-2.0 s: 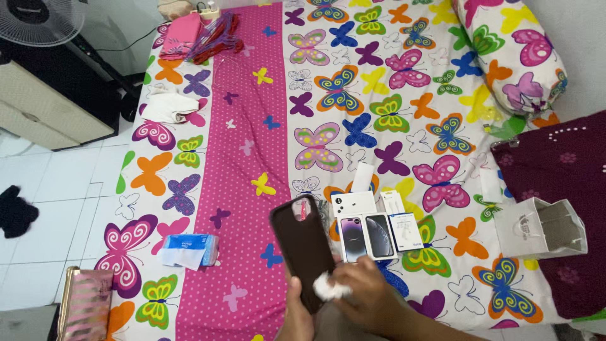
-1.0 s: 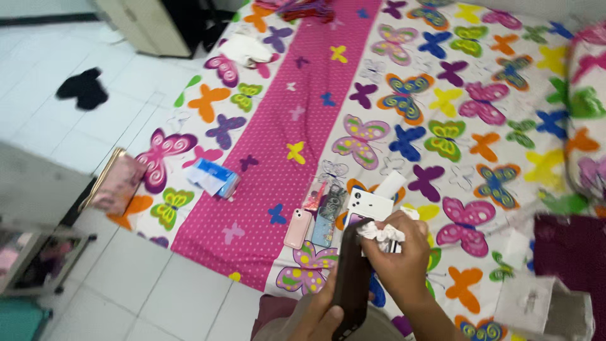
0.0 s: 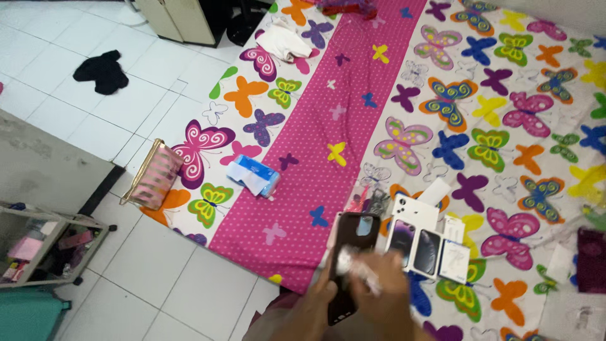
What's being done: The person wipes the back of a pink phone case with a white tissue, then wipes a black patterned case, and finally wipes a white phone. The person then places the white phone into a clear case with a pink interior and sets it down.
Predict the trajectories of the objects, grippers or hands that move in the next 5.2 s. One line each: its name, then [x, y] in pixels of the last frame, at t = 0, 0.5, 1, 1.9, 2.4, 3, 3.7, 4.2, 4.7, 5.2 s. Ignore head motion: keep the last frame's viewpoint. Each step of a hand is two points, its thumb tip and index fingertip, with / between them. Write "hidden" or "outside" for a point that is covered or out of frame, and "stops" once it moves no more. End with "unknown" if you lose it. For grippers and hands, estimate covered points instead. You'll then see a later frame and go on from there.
black patterned phone case: [350, 265] [308, 252] [311, 250] [393, 265] [422, 276] [422, 261] [382, 263] [423, 289] [443, 292] [412, 262]
crumpled white tissue: [353, 264] [306, 237] [329, 249] [391, 307] [458, 243] [438, 263] [408, 295] [457, 269] [487, 265] [441, 291]
left hand: [329, 286]/[333, 255] [284, 270]/[294, 240] [296, 275]/[308, 240] [372, 277]/[386, 262] [410, 289]/[399, 257] [428, 311]/[402, 261] [379, 291]/[380, 261] [412, 310]/[402, 275] [434, 323]/[428, 278] [413, 296]/[387, 247]
right hand: [354, 270]/[357, 262] [307, 248]/[307, 238] [329, 259]/[339, 248] [398, 322]/[398, 305] [450, 258]/[457, 246] [439, 276]/[446, 269] [411, 307]/[412, 292] [444, 277]/[460, 271] [472, 264]/[493, 261] [444, 303]/[441, 288]

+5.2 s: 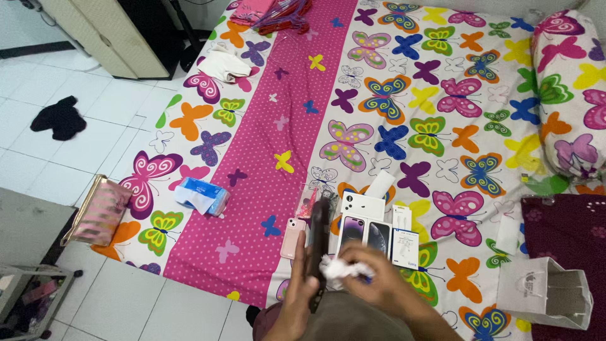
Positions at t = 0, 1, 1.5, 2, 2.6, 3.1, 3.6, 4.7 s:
black patterned phone case: [318, 248] [292, 268] [255, 276] [226, 284] [224, 265] [293, 269] [349, 262] [346, 257]
crumpled white tissue: [341, 270] [265, 270] [204, 238] [143, 251] [146, 258] [229, 260] [381, 254] [372, 217]
left hand: [314, 279]/[300, 238] [272, 272]/[306, 260] [243, 277]/[273, 266] [219, 279]/[247, 270] [207, 262]/[240, 269] [270, 268]/[296, 271] [334, 283]/[348, 266] [335, 282]/[349, 254]
right hand: [344, 281]/[341, 267] [277, 299]/[288, 255] [232, 279]/[251, 249] [192, 275]/[206, 254] [211, 272]/[219, 259] [284, 270]/[286, 263] [381, 268]/[389, 256] [379, 242]/[379, 232]

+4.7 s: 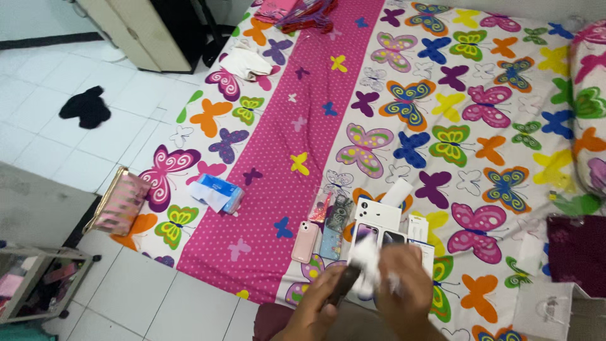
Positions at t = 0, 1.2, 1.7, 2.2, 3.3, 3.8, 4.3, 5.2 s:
black patterned phone case: [343, 286] [275, 259] [283, 245] [281, 237] [291, 223] stops
crumpled white tissue: [367, 258] [322, 292] [327, 278] stops
white foam sheet: [397, 192] [397, 192] [397, 192] [397, 192] [414, 190] [425, 186] [414, 178] [381, 219]
white foam sheet: [531, 254] [531, 254] [531, 254] [531, 254] [531, 254] [531, 254] [482, 257] [373, 270]
clear plastic bag with yellow label: [568, 200] [568, 200] [568, 200] [568, 200] [568, 200] [568, 200] [505, 235] [409, 220]
left hand: [330, 310]/[349, 276] [276, 259]/[275, 267] [282, 251]/[274, 235] [277, 239]/[269, 225] [408, 219]/[401, 200] [411, 208]/[398, 190] [396, 196]/[387, 194] [343, 227]/[337, 213]
right hand: [381, 269]/[382, 259] [318, 285]/[323, 288] [329, 237]/[340, 230] [325, 220]/[343, 210] [518, 245]/[531, 239] [574, 200]/[569, 202] [479, 257]/[494, 255] [364, 265]/[385, 262]

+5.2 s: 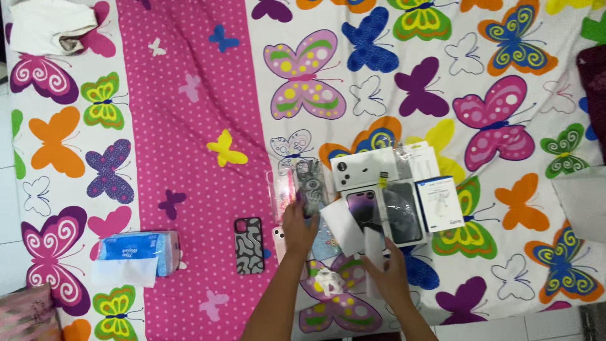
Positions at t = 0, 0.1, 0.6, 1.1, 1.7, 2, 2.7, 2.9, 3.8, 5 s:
white foam sheet: [374, 248] [374, 248] [369, 227] [331, 232] [344, 246] [341, 249] [364, 274] [369, 258] [423, 245] [369, 294]
grey patterned translucent case: [311, 185] [307, 179] [301, 191] [328, 216] [343, 249] [342, 252] [366, 276] [373, 260] [435, 250] [370, 337]
clear plastic bag with yellow label: [402, 180] [402, 180] [402, 180] [402, 180] [402, 180] [402, 180] [402, 180] [402, 180] [414, 224] outside
left hand: [316, 213]/[301, 198] [319, 199]/[306, 181] [303, 204]/[295, 180] [314, 245]/[328, 223] [324, 256]/[332, 235] [327, 260]/[331, 232] [361, 269]/[363, 255] [367, 251]/[365, 245] [372, 270]/[373, 252] outside
right hand: [362, 258]/[386, 236] [360, 259]/[383, 238] [368, 245]/[373, 227] [318, 259]/[335, 235] [332, 256]/[345, 233] [337, 257]/[352, 230] [382, 260]/[377, 253] [379, 274]/[376, 262] [451, 269]/[430, 251] outside

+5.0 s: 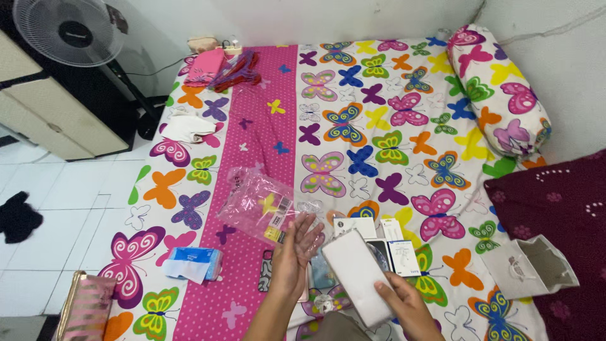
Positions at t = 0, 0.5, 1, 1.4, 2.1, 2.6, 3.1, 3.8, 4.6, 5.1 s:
white foam sheet: [360, 278] [359, 264] [350, 269] [350, 268] [356, 257] [357, 255] [357, 251] [340, 234] [321, 274] [325, 234]
grey patterned translucent case: [360, 278] [359, 264] [350, 269] [350, 268] [356, 257] [357, 255] [357, 251] [340, 234] [321, 274] [325, 234]
clear plastic bag with yellow label: [268, 208] [267, 192] [270, 181] [260, 180] [279, 165] [292, 169] [324, 187] [327, 213] [321, 274] [325, 236]
left hand: [288, 224]/[305, 216] [285, 206]/[302, 199] [290, 204]/[304, 197] [300, 206]/[303, 195] [296, 203]/[311, 195] [306, 208]/[325, 205] [338, 234]/[347, 231] [336, 233]/[342, 230] [333, 302]/[323, 292] [313, 286]/[309, 286]
right hand: [380, 285]/[374, 275] [382, 274]/[377, 264] [370, 276]/[367, 267] [369, 277]/[371, 264] [376, 269]/[378, 255] [375, 267]/[377, 254] [378, 262]/[375, 251] [368, 259]/[378, 236] [339, 313]/[338, 316] [336, 258]/[337, 257]

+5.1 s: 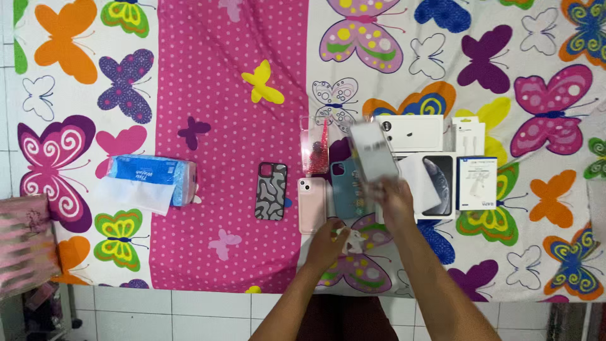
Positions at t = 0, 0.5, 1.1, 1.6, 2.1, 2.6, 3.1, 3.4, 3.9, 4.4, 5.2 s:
crumpled white tissue: [351, 241] [336, 229] hidden hidden hidden hidden hidden hidden hidden hidden hidden
phone in pink case: [312, 205] [315, 201] [312, 232] [333, 279] outside outside outside outside outside outside outside
white foam sheet: [373, 153] [361, 132] stops
grey patterned translucent case: [373, 153] [361, 132] stops
clear plastic bag with yellow label: [373, 156] [361, 132] stops
left hand: [349, 228]/[342, 220] [315, 211]/[299, 203] [292, 211]/[327, 217] [286, 238]/[339, 227] [316, 303]/[384, 272] outside outside outside outside outside outside
right hand: [383, 182]/[385, 179] [329, 225]/[334, 213] [312, 271]/[324, 231] outside/[360, 326] outside outside outside outside outside outside outside

